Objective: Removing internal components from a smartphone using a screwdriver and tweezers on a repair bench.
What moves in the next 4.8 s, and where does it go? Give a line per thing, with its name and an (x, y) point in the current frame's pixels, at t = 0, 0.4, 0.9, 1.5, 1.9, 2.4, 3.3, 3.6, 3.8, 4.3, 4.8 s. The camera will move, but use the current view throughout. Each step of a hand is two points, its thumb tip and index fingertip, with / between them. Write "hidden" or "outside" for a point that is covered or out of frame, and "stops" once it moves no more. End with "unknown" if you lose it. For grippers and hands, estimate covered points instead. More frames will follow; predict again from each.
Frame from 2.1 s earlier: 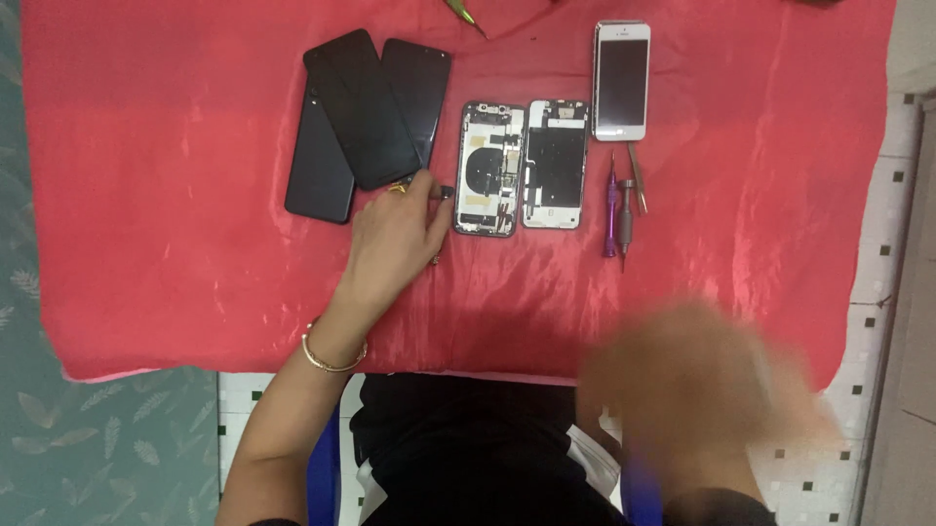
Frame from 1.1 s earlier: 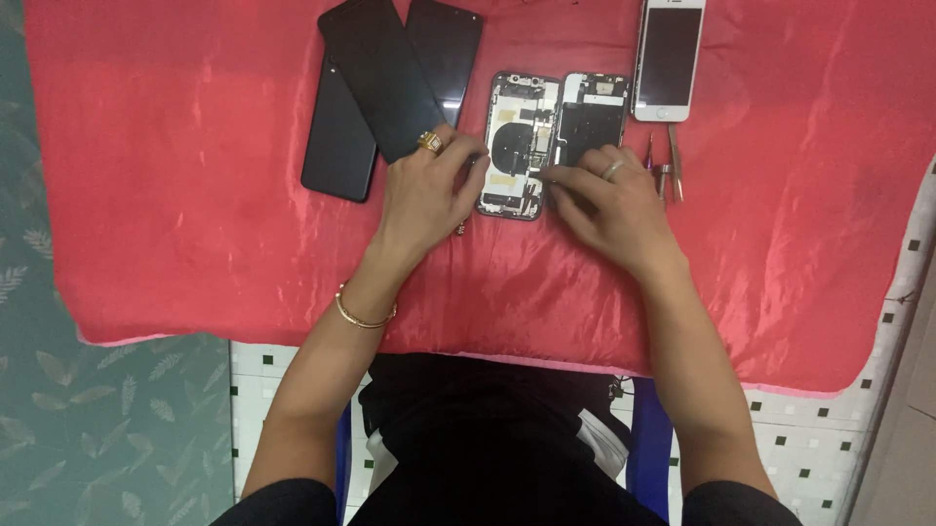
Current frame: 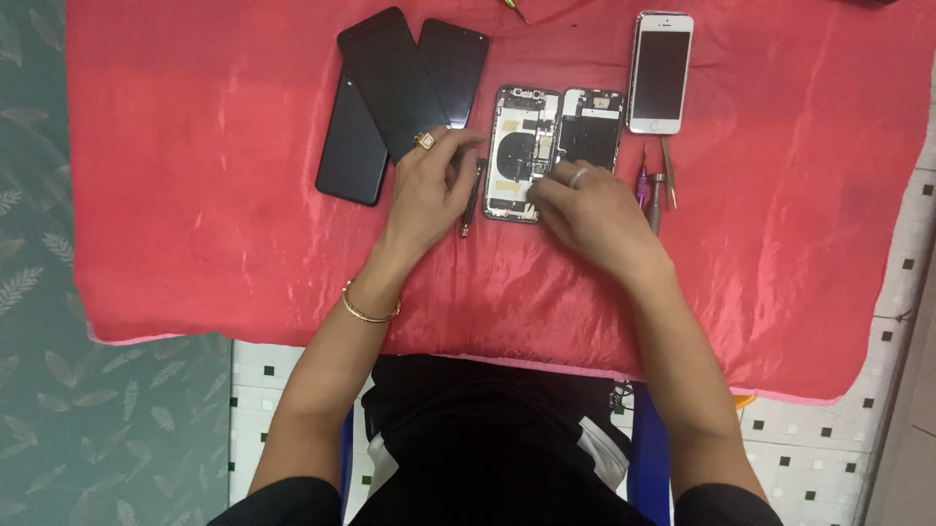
black precision screwdriver: (474, 196) (474, 196) (474, 196) (474, 196) (474, 196) (480, 185) (438, 242) (451, 254) (457, 246) (477, 220) (483, 226)
left hand: (472, 157)/(484, 142) (475, 159)/(488, 146) (477, 160)/(491, 152) (480, 160)/(493, 153) (474, 161)/(491, 156) (482, 184)/(480, 156) (420, 253)/(434, 228) (455, 258)/(455, 244) (467, 252)/(470, 236) (491, 227)/(496, 209) (494, 235)/(500, 217)
right hand: (539, 200)/(542, 201) (546, 193)/(541, 188) (578, 186)/(574, 179) (575, 182)/(581, 174) (577, 184)/(583, 173) (628, 156)/(612, 140) (627, 161)/(633, 149) (610, 172)/(618, 159) (598, 177)/(595, 167) (543, 213)/(541, 195) (534, 215)/(527, 210)

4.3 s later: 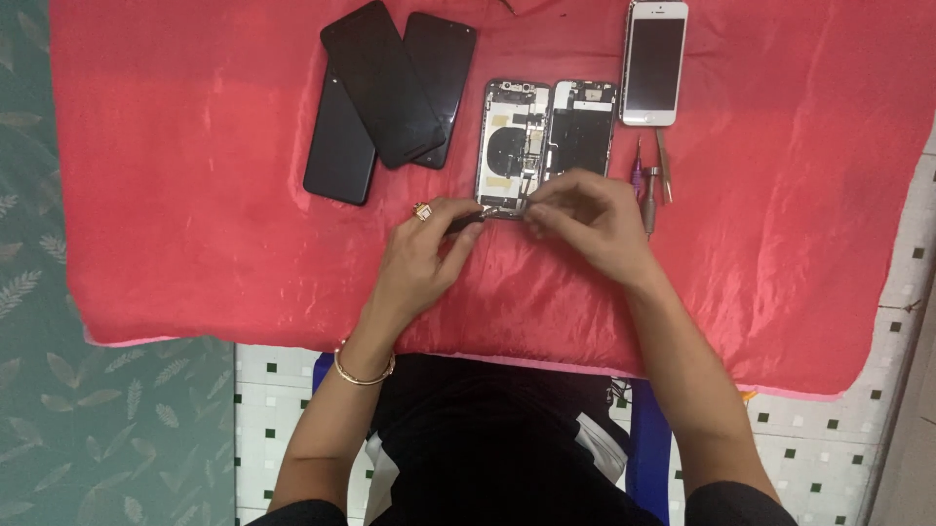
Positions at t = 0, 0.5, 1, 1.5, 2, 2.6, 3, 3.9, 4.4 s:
black precision screwdriver: (462, 222) (468, 228) (470, 234) (471, 244) (470, 244) (468, 246) (467, 250) (464, 249) (460, 245)
thin metal screwdriver bit: (519, 209) (510, 215) (510, 222) (506, 231) (504, 231) (501, 232) (498, 238) (502, 233) (500, 229)
left hand: (479, 227)/(483, 209) (482, 235)/(488, 217) (486, 240)/(492, 222) (498, 240)/(496, 228) (495, 239)/(497, 227) (491, 241)/(491, 230) (484, 249)/(489, 235) (496, 253)/(496, 228) (499, 254)/(490, 226)
right hand: (532, 213)/(529, 194) (522, 216)/(515, 210) (518, 224)/(511, 219) (515, 232)/(506, 229) (512, 233)/(504, 231) (511, 231)/(503, 229) (510, 235)/(501, 235) (510, 230)/(504, 229) (511, 229)/(504, 225)

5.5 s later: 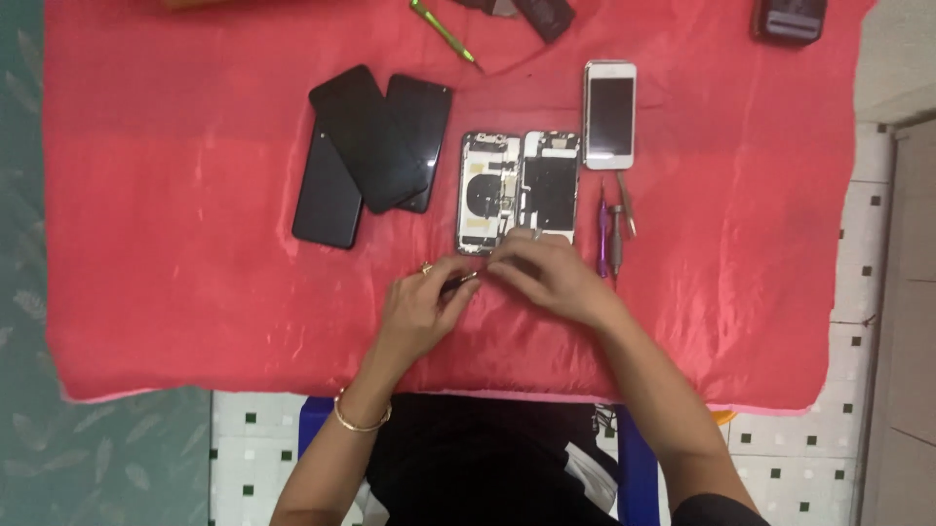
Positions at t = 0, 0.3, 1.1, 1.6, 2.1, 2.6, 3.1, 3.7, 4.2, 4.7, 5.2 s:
left hand: (479, 283)/(474, 267) (478, 284)/(477, 270) (478, 285)/(479, 274) (476, 284)/(476, 269) (460, 279)/(463, 270) (480, 286)/(474, 268) (468, 280)/(472, 276) (469, 284)/(477, 275) (469, 287)/(475, 273) (459, 272)/(464, 271) (459, 273)/(463, 269)
right hand: (493, 268)/(487, 266) (494, 269)/(487, 267) (491, 276)/(486, 274) (489, 278)/(483, 271) (489, 276)/(485, 278) (489, 280)/(486, 280) (486, 277)/(483, 276) (485, 277)/(479, 278) (483, 275)/(477, 276) (510, 242)/(498, 233) (508, 233)/(506, 234)

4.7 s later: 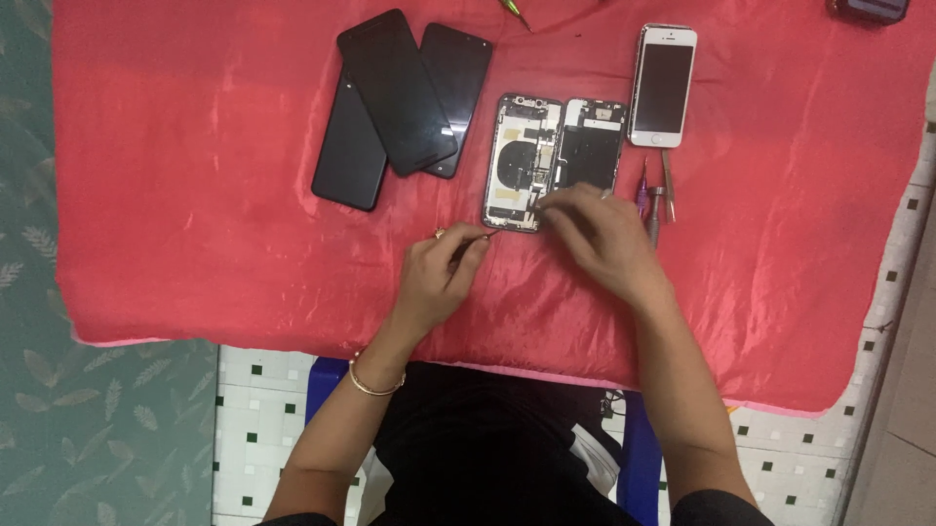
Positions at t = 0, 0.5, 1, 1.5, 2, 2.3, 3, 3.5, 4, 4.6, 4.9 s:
black precision screwdriver: (464, 248) (464, 249) (457, 250) (458, 252) (535, 305) (580, 287) (585, 174) (579, 172) (581, 172) (580, 176) (583, 153)
thin metal screwdriver bit: (532, 209) hidden hidden hidden (608, 180) (608, 180) (608, 180) (608, 180) (608, 180) (608, 180) hidden
left hand: (486, 245)/(492, 244) (487, 245)/(491, 242) (480, 249)/(486, 243) (478, 247)/(487, 240) (526, 306)/(524, 291) (536, 295)/(547, 274) (508, 184)/(512, 174) (501, 191)/(520, 183) (499, 200)/(521, 187) (503, 202)/(521, 196) (507, 202)/(517, 202)
right hand: (545, 217)/(533, 206) (543, 207)/(540, 208) (565, 192)/(578, 183) (617, 190)/(623, 177) (551, 316)/(545, 291) (570, 290)/(556, 271) (584, 182)/(583, 167) (579, 182)/(580, 165) (582, 181)/(581, 165) (581, 184)/(581, 168) (582, 163)/(584, 146)

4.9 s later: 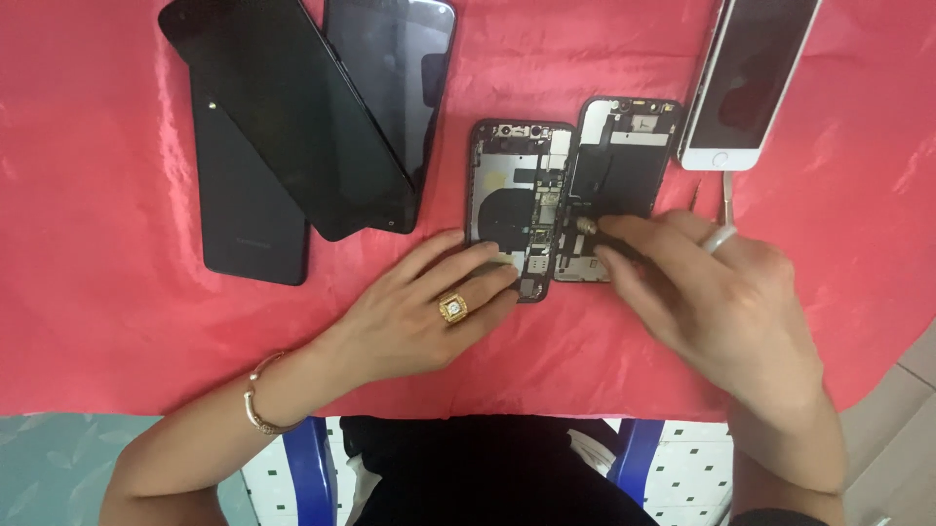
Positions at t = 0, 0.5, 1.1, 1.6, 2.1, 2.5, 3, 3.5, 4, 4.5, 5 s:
black precision screwdriver: (610, 238) (586, 211) (572, 211) (536, 215) (535, 217) (534, 216) (539, 215) (541, 218) (543, 216) (557, 210) (549, 225)
left hand: (492, 294)/(507, 298) (484, 274)/(507, 274) (475, 280)/(499, 280) (467, 280)/(482, 287) (462, 289)/(484, 285) (464, 289)/(486, 286) (464, 287)/(487, 287) (465, 291)/(491, 284) (486, 302)/(495, 290) (504, 326)/(507, 284) (501, 330)/(503, 303)
right hand: (607, 254)/(612, 227) (587, 222)/(587, 199) (577, 228)/(576, 199) (545, 216)/(573, 224) (547, 218)/(557, 230) (531, 223)/(542, 216) (545, 214)/(549, 219) (546, 215)/(555, 221) (551, 218)/(569, 225) (566, 212)/(614, 244) (548, 228)/(584, 237)

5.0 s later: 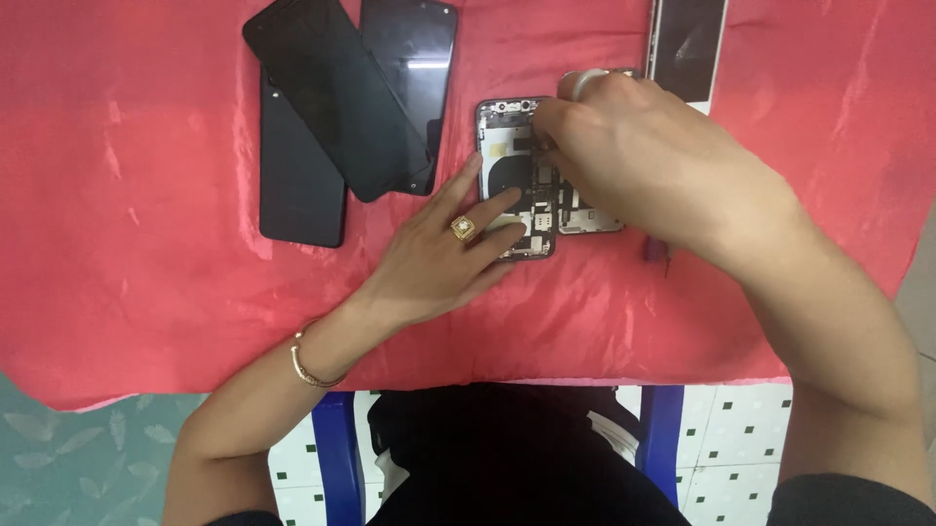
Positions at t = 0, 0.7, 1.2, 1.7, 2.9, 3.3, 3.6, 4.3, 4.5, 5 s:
left hand: (517, 256)/(516, 230) (503, 259)/(502, 227) (493, 258)/(495, 232) stops
right hand: (546, 142)/(575, 150) (535, 145)/(567, 160) (540, 154)/(546, 154) (540, 155)/(538, 154) (544, 149)/(542, 155) (545, 160)/(538, 152) (547, 158)/(534, 155) (547, 157)/(538, 158) (537, 150)/(550, 150) (544, 163)/(544, 153)

